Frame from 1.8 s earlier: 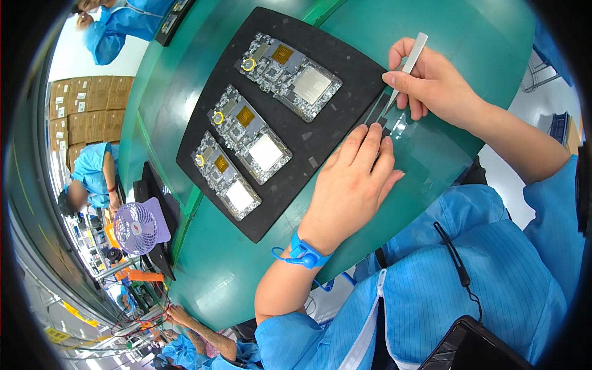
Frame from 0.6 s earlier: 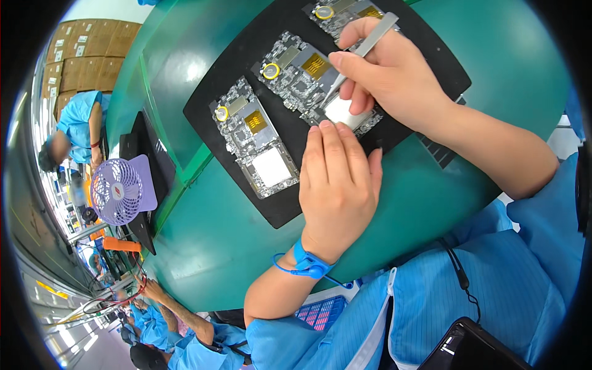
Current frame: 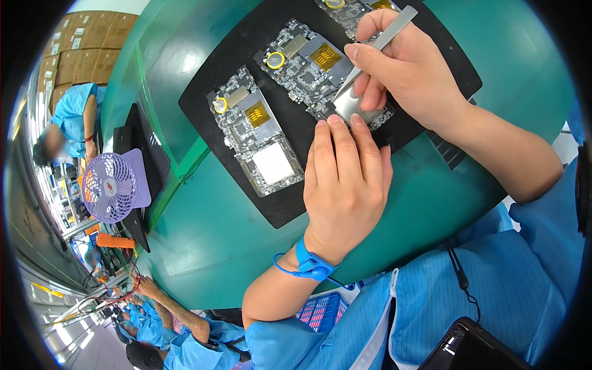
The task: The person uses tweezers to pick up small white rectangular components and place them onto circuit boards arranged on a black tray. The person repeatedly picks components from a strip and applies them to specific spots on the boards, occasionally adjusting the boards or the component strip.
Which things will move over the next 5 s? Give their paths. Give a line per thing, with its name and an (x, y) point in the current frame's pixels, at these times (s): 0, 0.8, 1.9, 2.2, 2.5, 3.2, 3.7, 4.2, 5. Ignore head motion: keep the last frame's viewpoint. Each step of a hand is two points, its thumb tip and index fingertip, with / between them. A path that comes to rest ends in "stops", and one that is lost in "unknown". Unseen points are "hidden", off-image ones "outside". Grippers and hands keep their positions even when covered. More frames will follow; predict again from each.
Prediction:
metal tweezers: (375, 50) (374, 50) (395, 53) (494, 76) (497, 97) (492, 98) (471, 76) (309, 77) (319, 88)
small black adhesive pad: hidden hidden hidden hidden hidden (457, 135) (418, 108) (274, 139) (282, 147)
left hand: (373, 148)/(356, 121) (374, 149)/(358, 120) (369, 156)/(348, 122) (265, 188)/(230, 176) (369, 207)/(359, 180) (447, 198)/(455, 160) (380, 188)/(359, 152) (352, 187)/(322, 165) (346, 186)/(321, 159)
right hand: (352, 50)/(360, 45) (353, 48)/(361, 44) (359, 61)/(366, 46) (479, 63)/(481, 60) (486, 92)/(487, 92) (480, 93)/(481, 92) (460, 53)/(458, 58) (287, 89)/(294, 77) (292, 101)/(298, 90)

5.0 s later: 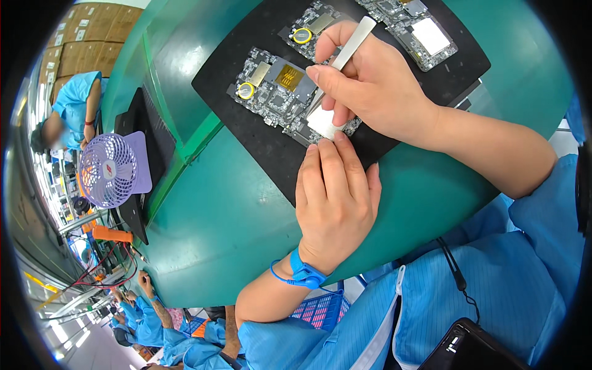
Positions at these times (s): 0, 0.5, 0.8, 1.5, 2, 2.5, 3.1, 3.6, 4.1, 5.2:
metal tweezers: (340, 63) (337, 65) (339, 63) (339, 63) (344, 84) (357, 64) (336, 98) (353, 11) hidden hidden
black smartphone: (472, 350) (472, 350) (472, 350) (472, 350) (472, 350) (472, 350) (472, 350) (472, 350) (515, 298) hidden
left hand: (362, 167)/(339, 136) (360, 166)/(337, 133) (361, 166)/(336, 134) (363, 166)/(337, 133) (363, 166)/(338, 131) (358, 165)/(334, 127) (361, 167)/(333, 134) (478, 360)/(505, 327) unknown
right hand: (314, 73)/(319, 65) (317, 74)/(320, 68) (316, 73)/(320, 67) (315, 74)/(321, 66) (314, 97)/(320, 84) (324, 76)/(330, 62) (310, 116)/(314, 98) (331, 8)/(336, 9) unknown

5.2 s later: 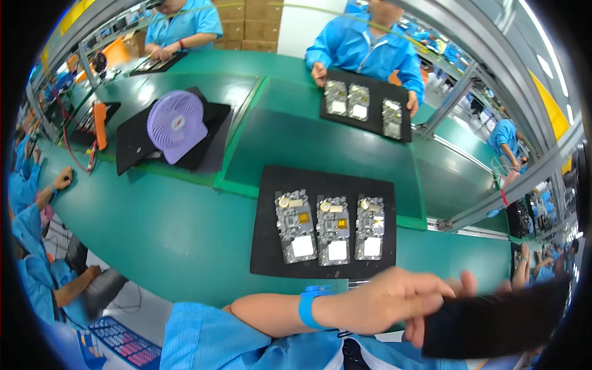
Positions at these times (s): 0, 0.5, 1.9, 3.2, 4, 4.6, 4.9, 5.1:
metal tweezers: hidden (447, 226) (443, 220) hidden (419, 245) (498, 314) (492, 293) (464, 293)
black tray with three circuit boards: (326, 225) (326, 225) (326, 225) (326, 225) (345, 233) (469, 287) (471, 282) (471, 282)
black tray with three circuit boards: (366, 105) (366, 105) (366, 105) (366, 105) (366, 105) (366, 105) (385, 156) (385, 162)
black smartphone: (492, 322) (426, 169) (429, 165) hidden hidden hidden hidden hidden
left hand: (445, 304)/(458, 304) (401, 205)/(405, 192) (408, 218)/(414, 190) (400, 226)/(403, 210) (275, 217)/(275, 209) (418, 233)/(418, 228) (349, 155)/(349, 153) (350, 159)/(355, 157)
right hand: (467, 291)/(457, 264) (439, 220)/(433, 181) (429, 211)/(424, 181) (523, 92)/(521, 92) (408, 251)/(409, 243) (491, 311)/(491, 310) (502, 292)/(493, 289) (488, 287)/(468, 290)

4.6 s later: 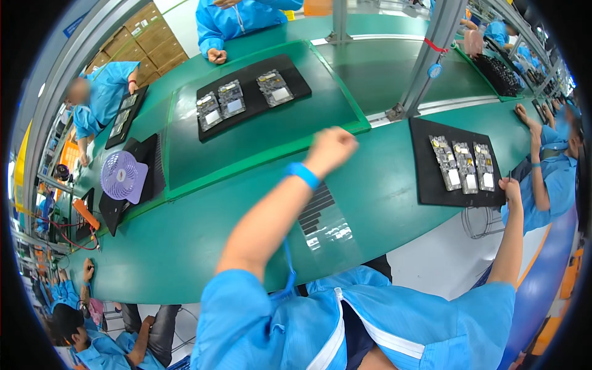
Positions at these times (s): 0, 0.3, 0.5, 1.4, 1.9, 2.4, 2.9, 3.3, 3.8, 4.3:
metal tweezers: (510, 179) (484, 160) (442, 175) (345, 215) (345, 214) (345, 215) (368, 177) (354, 173) stops
black tray with three circuit boards: (459, 165) (448, 159) (448, 159) (448, 159) hidden hidden hidden hidden hidden hidden
black tray with three circuit boards: (250, 96) (243, 100) (244, 103) (282, 180) stops
small black adhesive pad: hidden hidden hidden (313, 231) (314, 231) (314, 231) (336, 190) (324, 192) stops
left hand: (346, 142)/(346, 137) (244, 117)/(243, 115) (244, 120)/(247, 115) (311, 259)/(315, 239) (312, 261)/(310, 236) unknown
right hand: (499, 179)/(500, 178) (494, 154)/(482, 155) (466, 156)/(444, 170) (331, 216)/(334, 217) (330, 215)/(334, 217) (330, 216)/(334, 215) (362, 171)/(361, 172) (345, 167)/(347, 168) stops

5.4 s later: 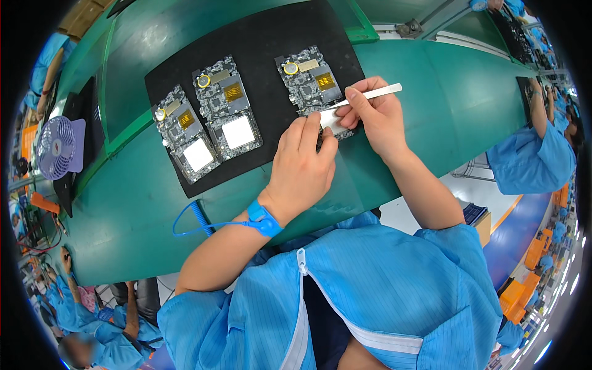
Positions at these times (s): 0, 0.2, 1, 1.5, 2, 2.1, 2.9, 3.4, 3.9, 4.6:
metal tweezers: (363, 96) (371, 104) (370, 108) hidden hidden hidden hidden (326, 111) (351, 110) (340, 150)
black smartphone: hidden hidden hidden hidden hidden hidden (98, 112) (109, 112) stops
left hand: (326, 153)/(330, 131) (327, 154)/(331, 129) (326, 158)/(328, 134) (328, 147)/(329, 134) (338, 152)/(338, 125) (326, 120)/(322, 91) (71, 132)/(135, 32) (112, 88)/(105, 99) (265, 172)/(254, 159) (307, 209)/(305, 183)
right hand: (350, 89)/(351, 90) (356, 97)/(360, 94) (357, 100)/(361, 97) unknown

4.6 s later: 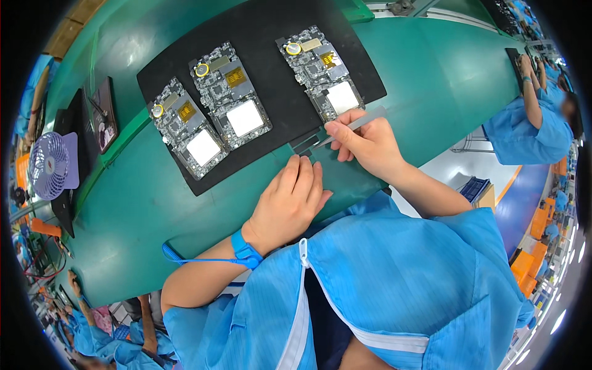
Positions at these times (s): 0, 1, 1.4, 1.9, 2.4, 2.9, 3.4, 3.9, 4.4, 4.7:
metal tweezers: (350, 128) (309, 83) (320, 71) (324, 68) (282, 77) (283, 80) (284, 79) (284, 87) (324, 104) (276, 87)
small black adhesive pad: (306, 153) (258, 111) (266, 89) (268, 88) (236, 112) (239, 113) (240, 111) hidden hidden hidden
left hand: (322, 194)/(317, 166) (273, 167)/(246, 140) (113, 106)/(89, 117) (114, 98)/(92, 111) (255, 156)/(243, 133) (258, 155)/(249, 133) (257, 154)/(248, 132) (261, 150)/(254, 127) (261, 156)/(248, 130) (265, 155)/(250, 131)
right hand: (329, 126)/(330, 133) (299, 71)/(301, 68) (315, 54)/(315, 55) (315, 54)/(314, 54) (263, 70)/(268, 71) (266, 72)/(272, 71) (265, 72)/(272, 71) (257, 86)/(266, 76) (304, 99)/(310, 97) (251, 91)/(262, 85)

